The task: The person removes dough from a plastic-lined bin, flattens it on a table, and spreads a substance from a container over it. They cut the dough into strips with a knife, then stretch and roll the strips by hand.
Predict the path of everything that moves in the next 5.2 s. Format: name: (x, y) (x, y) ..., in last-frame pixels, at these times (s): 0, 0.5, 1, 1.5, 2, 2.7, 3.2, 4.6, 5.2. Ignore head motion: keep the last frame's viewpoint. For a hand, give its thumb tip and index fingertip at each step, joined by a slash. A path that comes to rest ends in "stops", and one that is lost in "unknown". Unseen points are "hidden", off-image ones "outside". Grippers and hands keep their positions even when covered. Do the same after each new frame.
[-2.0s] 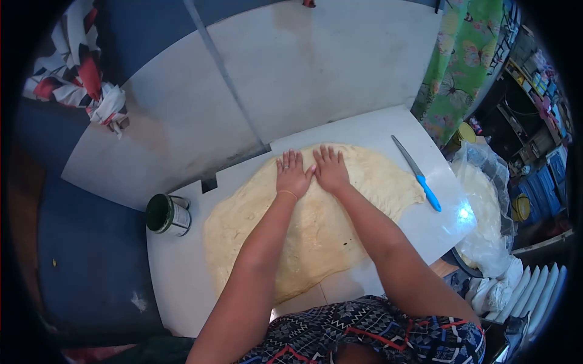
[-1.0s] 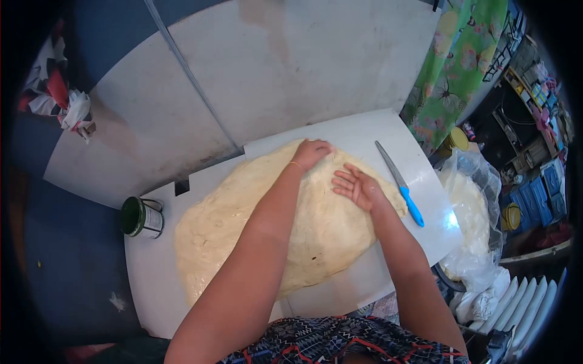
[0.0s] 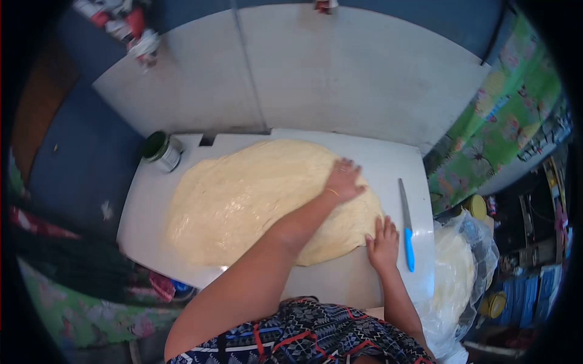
large sheet of dough: (273, 202) (263, 213) (266, 206) (254, 205) (243, 204) (256, 206) (260, 207) (270, 204) (281, 206)
left hand: (364, 188)/(357, 166) (271, 241)/(255, 218) (163, 229)/(152, 226) (152, 228)/(152, 223) (173, 208)/(169, 196) (200, 176)/(196, 164) (206, 178)/(200, 161) (260, 189)/(254, 163) (373, 198)/(366, 170)
right hand: (365, 237)/(379, 218) (338, 236)/(344, 214) unknown

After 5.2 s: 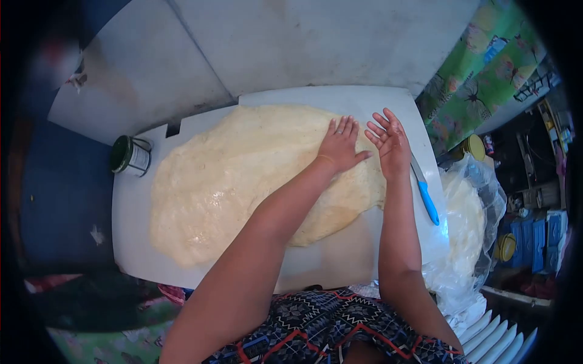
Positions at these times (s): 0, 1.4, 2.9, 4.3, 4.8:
knife with blue handle: (421, 180) (421, 180) (418, 178) (214, 222) (176, 257)
large sheet of dough: (264, 182) (269, 178) (256, 168) stops
left hand: (368, 153)/(354, 122) (194, 242)/(171, 234) (384, 223)/(377, 187) (247, 248)/(220, 231) (188, 262)/(173, 263)
right hand: (397, 123)/(383, 110) (277, 245)/(265, 216) (424, 199)/(428, 185) (230, 225)/(229, 216) (193, 251)/(176, 251)

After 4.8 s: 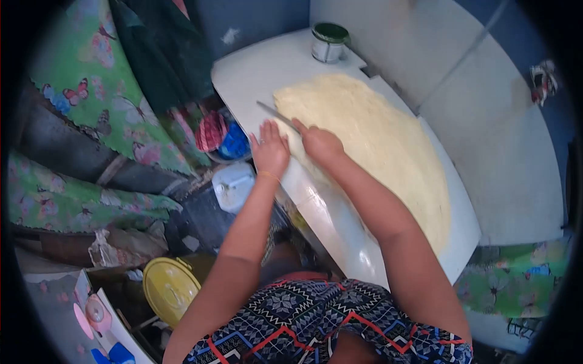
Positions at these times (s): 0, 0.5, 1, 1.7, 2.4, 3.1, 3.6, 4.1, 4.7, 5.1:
knife with blue handle: (291, 124) (410, 276) (414, 229) (332, 130) (432, 299) (294, 84) (433, 247) (447, 260) (312, 75) (414, 167)
left hand: (283, 137)/(271, 123) (278, 133)/(266, 120) (317, 131)/(298, 114) (306, 131)/(291, 116) (328, 120)/(312, 103) (299, 107)/(285, 95) (287, 101)/(276, 93) (335, 98)/(323, 82) (316, 95)/(303, 84) (307, 94)/(297, 84)
right hand: (308, 137)/(294, 121) (416, 296)/(417, 278) (417, 252)/(423, 233) (350, 145)/(332, 128) (427, 314)/(435, 302) (308, 97)/(294, 84) (438, 265)/(437, 247) (443, 282)/(452, 268) (322, 86)/(310, 75) (421, 180)/(412, 163)

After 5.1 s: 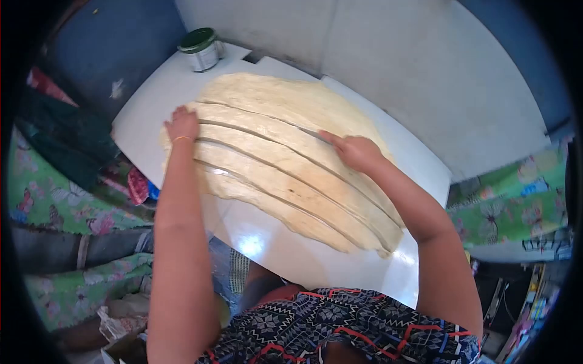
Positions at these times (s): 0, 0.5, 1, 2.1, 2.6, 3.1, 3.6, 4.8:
knife with blue handle: (323, 137) (443, 258) (242, 80) (442, 224) (268, 64) (356, 112) (437, 211) (425, 204)
left hand: (193, 112)/(183, 107) (214, 104)/(203, 96) (226, 92)/(206, 86) (247, 91)/(233, 79) (261, 85)/(250, 76) (250, 85)/(242, 79) (264, 118)/(254, 101) (210, 182)/(204, 161)
right hand: (340, 148)/(323, 134) (443, 271)/(444, 255) (271, 94)/(258, 80) (443, 236)/(442, 221) (289, 79)/(277, 69) (370, 130)/(354, 116) (435, 222)/(436, 207) (354, 126)/(363, 113)

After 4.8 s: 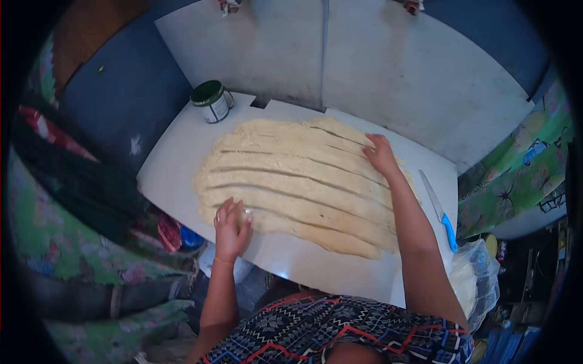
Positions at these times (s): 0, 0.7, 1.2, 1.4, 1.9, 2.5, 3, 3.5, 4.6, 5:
short dough strip: (357, 136) (429, 119) (415, 169) (407, 133) (373, 124) (373, 124) (373, 124) (373, 124) hidden hidden
long dough strip: (314, 141) (314, 141) (314, 141) (314, 141) (314, 141) (325, 141) (356, 70) (339, 126) stops
long dough strip: (308, 155) (308, 155) (308, 155) (308, 155) (308, 155) (308, 155) (308, 155) (328, 158) (355, 147) (348, 154)
long dough strip: (302, 167) (302, 167) (302, 167) (302, 167) (302, 167) (302, 167) (302, 167) (302, 167) (302, 167) (322, 172)
left hand: (249, 221)/(240, 203) (274, 178)/(280, 154) (351, 184)/(368, 163) (354, 126)/(367, 107) (246, 137)/(238, 120) (259, 119)/(258, 112) (246, 35)/(247, 31) (266, 155)/(264, 135) (295, 123)/(301, 95) (298, 142)/(293, 123)
right hand: (363, 149)/(367, 135) (457, 122)/(449, 116) (498, 182)/(501, 171) (485, 163)/(477, 163) (424, 213)/(434, 209) (398, 156)/(406, 153) (486, 105)/(487, 103) (398, 189)/(405, 183) (452, 164)/(465, 162) (281, 159)/(298, 142)

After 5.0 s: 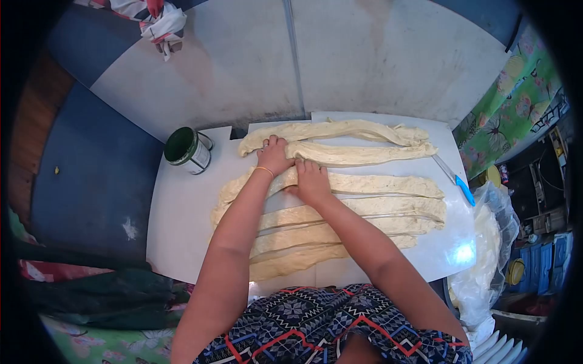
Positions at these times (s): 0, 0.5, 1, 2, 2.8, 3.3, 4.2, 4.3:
long dough strip: (351, 155) (340, 155) (325, 159) (338, 160) stops
long dough strip: (332, 183) (308, 236) (308, 220) (327, 216) (334, 216) (326, 164) (338, 173) (338, 173)
long dough strip: (314, 214) (314, 214) (314, 214) (314, 214) (314, 214) (314, 214) (352, 225) (352, 219)
left hand: (298, 162)/(283, 143) (294, 161)/(286, 141) (250, 162)/(242, 155) (178, 138)/(178, 135) (226, 217)/(209, 206) (180, 167)/(173, 159) (199, 194)/(191, 188) (183, 177)/(173, 170)
right hand: (290, 188)/(300, 164) (320, 254)/(316, 238) (270, 219)/(273, 198) (318, 188)/(316, 173) (427, 178)/(434, 175) (462, 121)/(468, 119) (508, 151)/(513, 151) (514, 134)/(517, 135)

